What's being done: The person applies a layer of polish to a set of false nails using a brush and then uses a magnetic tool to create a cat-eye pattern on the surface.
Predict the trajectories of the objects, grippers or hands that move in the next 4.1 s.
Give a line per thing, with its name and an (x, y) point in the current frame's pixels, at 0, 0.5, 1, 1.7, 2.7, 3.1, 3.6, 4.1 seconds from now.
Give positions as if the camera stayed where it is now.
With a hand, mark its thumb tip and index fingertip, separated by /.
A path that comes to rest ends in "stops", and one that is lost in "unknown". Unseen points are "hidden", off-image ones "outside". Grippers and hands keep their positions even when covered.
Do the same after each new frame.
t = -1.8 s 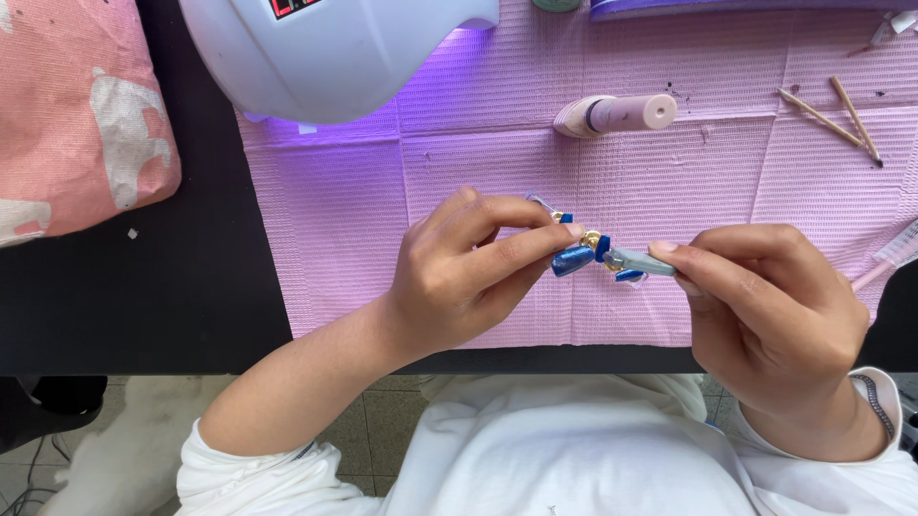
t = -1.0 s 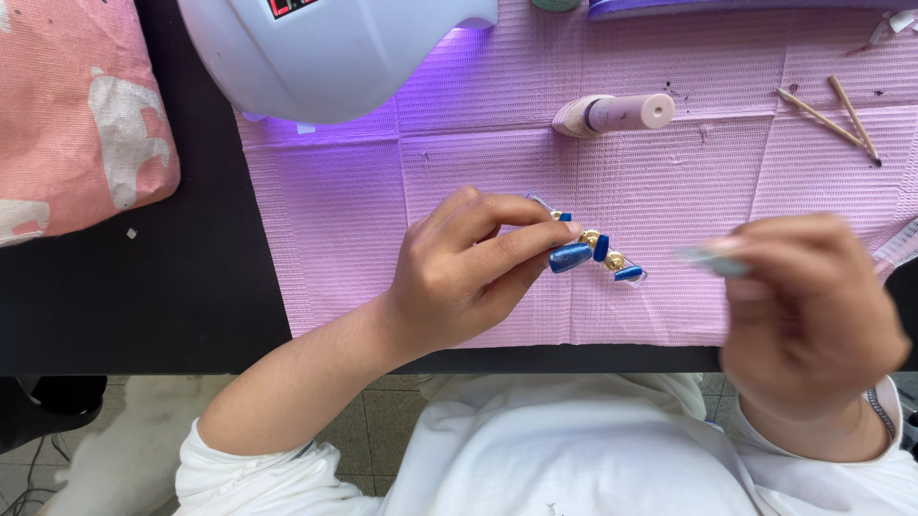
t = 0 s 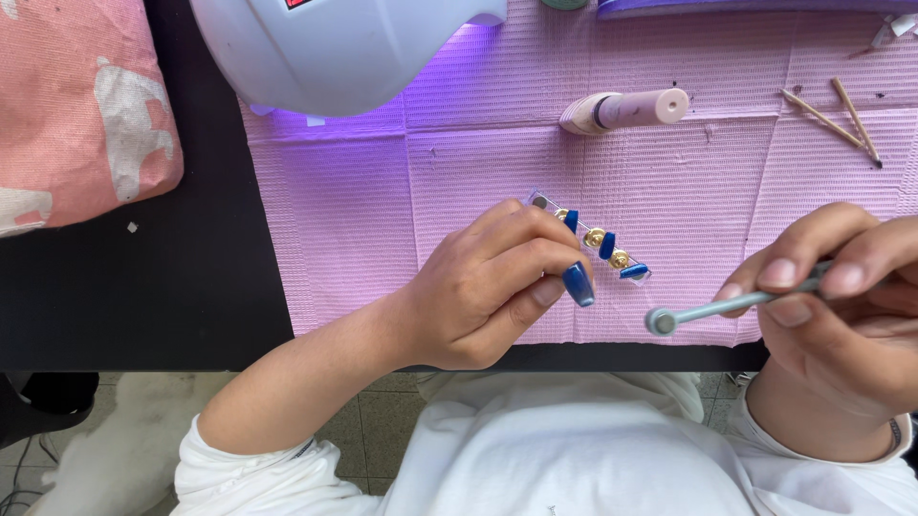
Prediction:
blue false nail on gold stand: (577, 284) (562, 304) (565, 307) (567, 309) (564, 315) (560, 255) (568, 269) (563, 269)
gray-green magnetic wand: (760, 298) (701, 319) (689, 318) (687, 322) (691, 312) (796, 253) (787, 316) (811, 289)
left hand: (554, 280)/(581, 282) (542, 286)/(545, 321) (546, 288)/(548, 323) (548, 291)/(551, 321) (546, 297)/(549, 327) (550, 250)/(571, 246) (558, 238)/(572, 242) (567, 254)/(562, 252)
right hand: (786, 304)/(845, 285) (705, 321)/(727, 311) (694, 320)/(709, 310) (696, 322)/(709, 314) (698, 313)/(713, 306) (817, 253)/(884, 156) (804, 318)/(894, 113) (819, 314)/(800, 167)

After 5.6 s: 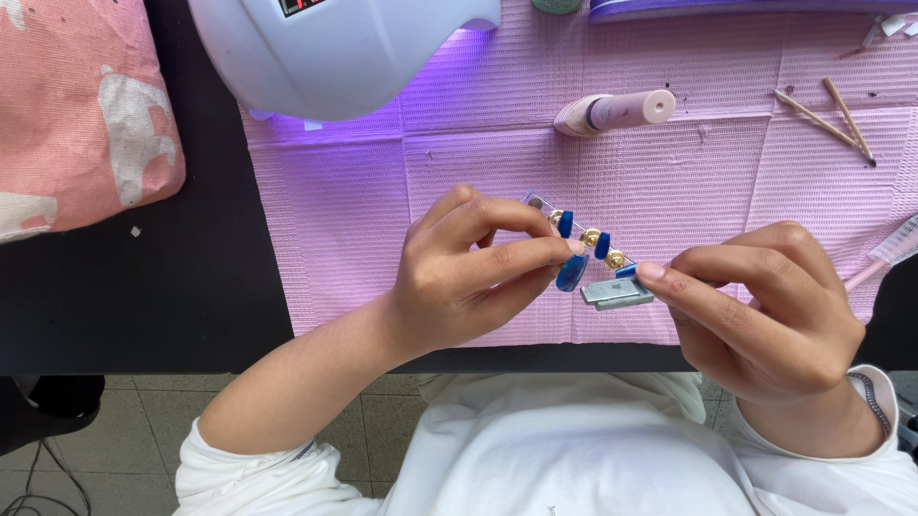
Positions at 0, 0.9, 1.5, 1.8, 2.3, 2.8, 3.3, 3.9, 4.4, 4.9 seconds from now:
gray-green magnetic wand: (631, 291) (627, 292) (624, 293) (716, 274) (655, 268) (639, 271) (637, 273) (640, 256) (624, 267) (625, 268)
left hand: (558, 249)/(569, 251) (558, 249)/(571, 248) (562, 246)/(571, 245) (564, 247)/(579, 244) (562, 256)/(590, 246) (560, 252)/(586, 247) stops
right hand: (674, 266)/(654, 269) (670, 270)/(651, 270) (668, 268)/(649, 271) (742, 279)/(770, 243) (693, 264)/(679, 257) (692, 258)/(655, 256) (686, 262)/(652, 259) (682, 256)/(658, 248) (668, 266)/(645, 260) (667, 269)/(644, 261)

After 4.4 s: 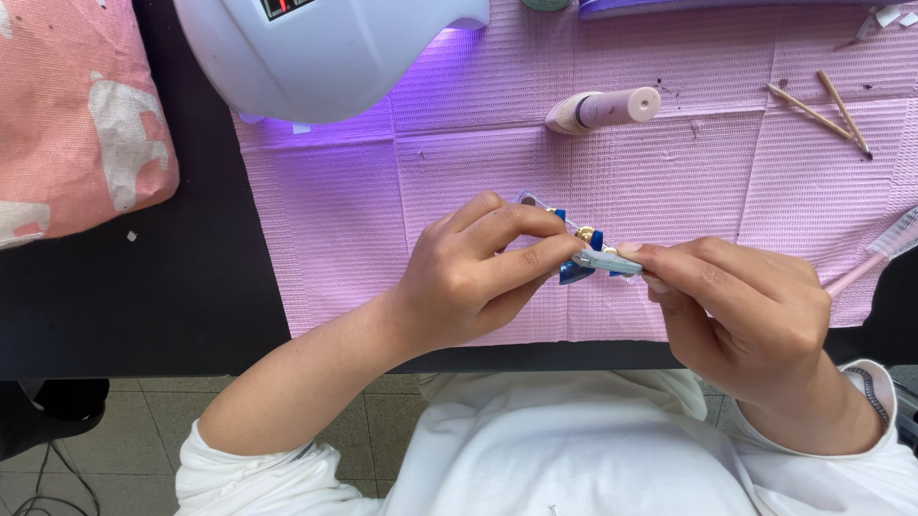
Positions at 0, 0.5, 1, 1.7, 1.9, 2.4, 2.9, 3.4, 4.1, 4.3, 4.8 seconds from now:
blue false nail on gold stand: (574, 272) (573, 270) (559, 260) (516, 219) (478, 170) (465, 163) (470, 170) (482, 176) (492, 156) (485, 150) (488, 147)
gray-green magnetic wand: (618, 264) (618, 265) (669, 222) (667, 158) (665, 157) (663, 158) (665, 159) (665, 160) (661, 160) (661, 159) (665, 152)
left hand: (552, 246)/(578, 243) (557, 248)/(575, 244) (553, 238)/(561, 236) (522, 205)/(514, 202) (495, 159)/(479, 156) (483, 150)/(465, 146) (489, 163)/(471, 164) (490, 172)/(477, 162) (481, 159)/(490, 123) (469, 152)/(483, 111) (488, 155)/(484, 138)
right hand: (662, 261)/(638, 256) (660, 264)/(637, 257) (711, 226)/(685, 212) (706, 175)/(691, 155) (705, 177)/(686, 157) (713, 192)/(685, 160) (713, 188)/(688, 159) (713, 192)/(685, 163) (707, 197)/(681, 161) (707, 197)/(680, 164) (706, 189)/(684, 156)

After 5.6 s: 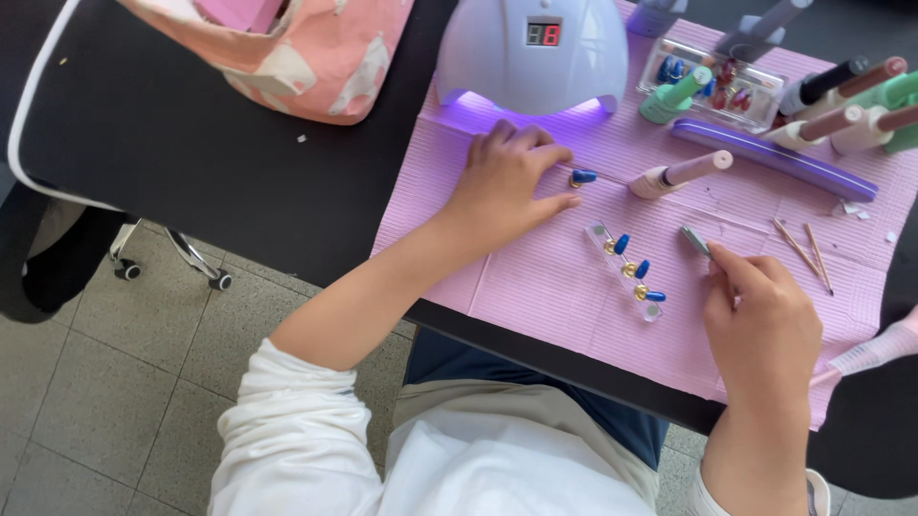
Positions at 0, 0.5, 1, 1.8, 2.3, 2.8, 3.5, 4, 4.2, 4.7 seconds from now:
blue false nail on gold stand: (582, 178) (583, 177) (569, 153) hidden hidden hidden hidden hidden hidden hidden
gray-green magnetic wand: (697, 242) (706, 243) (711, 245) (720, 249) (717, 249) (717, 248) (715, 234) hidden hidden hidden
blue false nail on gold stand: (618, 245) (618, 245) (618, 245) (618, 245) (618, 245) (618, 245) (621, 247) (621, 231) (621, 225) (623, 237)
left hand: (579, 201)/(570, 164) (562, 244)/(590, 186) (579, 220)/(578, 146) (573, 175)/(544, 107) (576, 144)/(534, 111) (551, 201)/(545, 124) (612, 255)/(625, 240) (614, 234)/(622, 225) (616, 224)/(621, 218) (618, 234)/(619, 230)
right hand: (723, 274)/(709, 247) (720, 274)/(710, 246) (718, 277)/(710, 247) (717, 273)/(711, 247) (717, 276)/(710, 248) (718, 271)/(713, 249) (724, 260)/(720, 238) (676, 171)/(684, 167) (686, 173)/(685, 173) (690, 177)/(698, 163)

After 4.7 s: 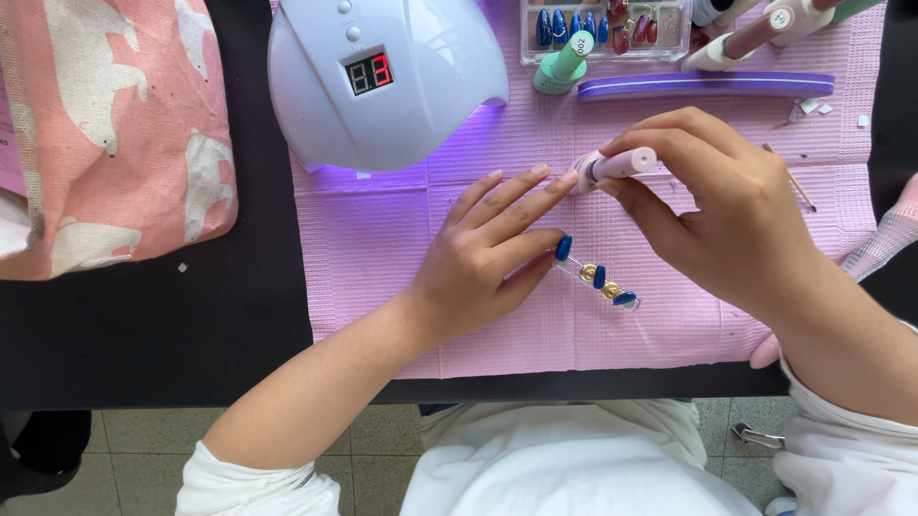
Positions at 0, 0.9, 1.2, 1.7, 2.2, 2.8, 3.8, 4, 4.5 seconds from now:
blue false nail on gold stand: (564, 248) (567, 254) (566, 254) (567, 255) (568, 253) (564, 271) (567, 271) (568, 267) (567, 263)
long pink polish cap with brush: (624, 163) (714, 121) (676, 138) (713, 124) (708, 136) (676, 229) (648, 239) (678, 221) (644, 229)
right hand: (609, 172)/(612, 155) (675, 130)/(683, 130) (643, 144)/(653, 150) (668, 133)/(688, 119) (671, 146)/(677, 141) (646, 259)/(645, 242) (619, 262)/(625, 256) (641, 243)/(652, 234) (615, 249)/(616, 246)

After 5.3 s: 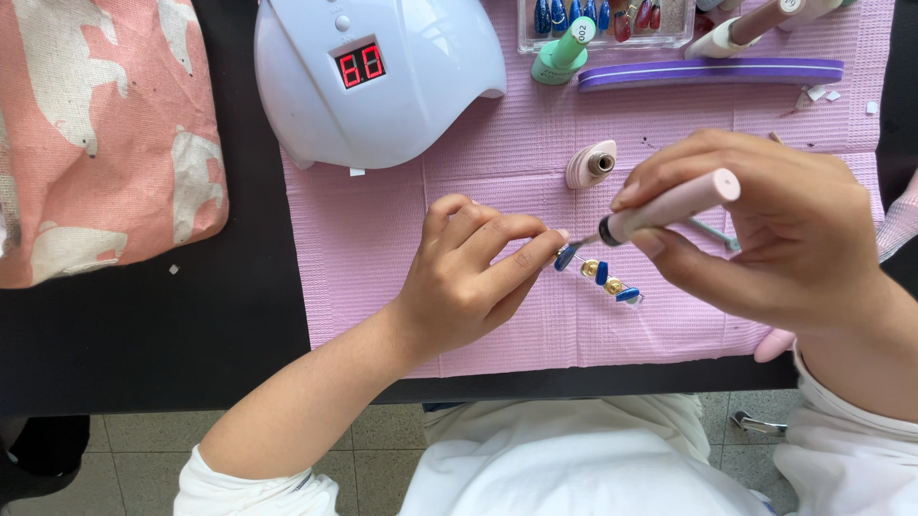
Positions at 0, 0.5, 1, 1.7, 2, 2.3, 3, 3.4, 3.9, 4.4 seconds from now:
blue false nail on gold stand: (565, 257) (566, 258) (567, 256) (565, 255) (553, 247) (552, 247) (549, 244) (547, 245) (551, 249) (553, 250)
long pink polish cap with brush: (667, 208) (637, 227) (664, 207) (669, 206) (672, 196) (654, 199) (659, 188) (672, 186) (640, 217) (705, 144)
right hand: (630, 230)/(639, 219) (605, 250)/(613, 240) (626, 223)/(634, 221) (629, 222)/(642, 216) (633, 211)/(638, 205) (618, 221)/(623, 197) (620, 210)/(626, 182) (634, 210)/(640, 178) (608, 248)/(611, 210) (655, 170)/(671, 139)

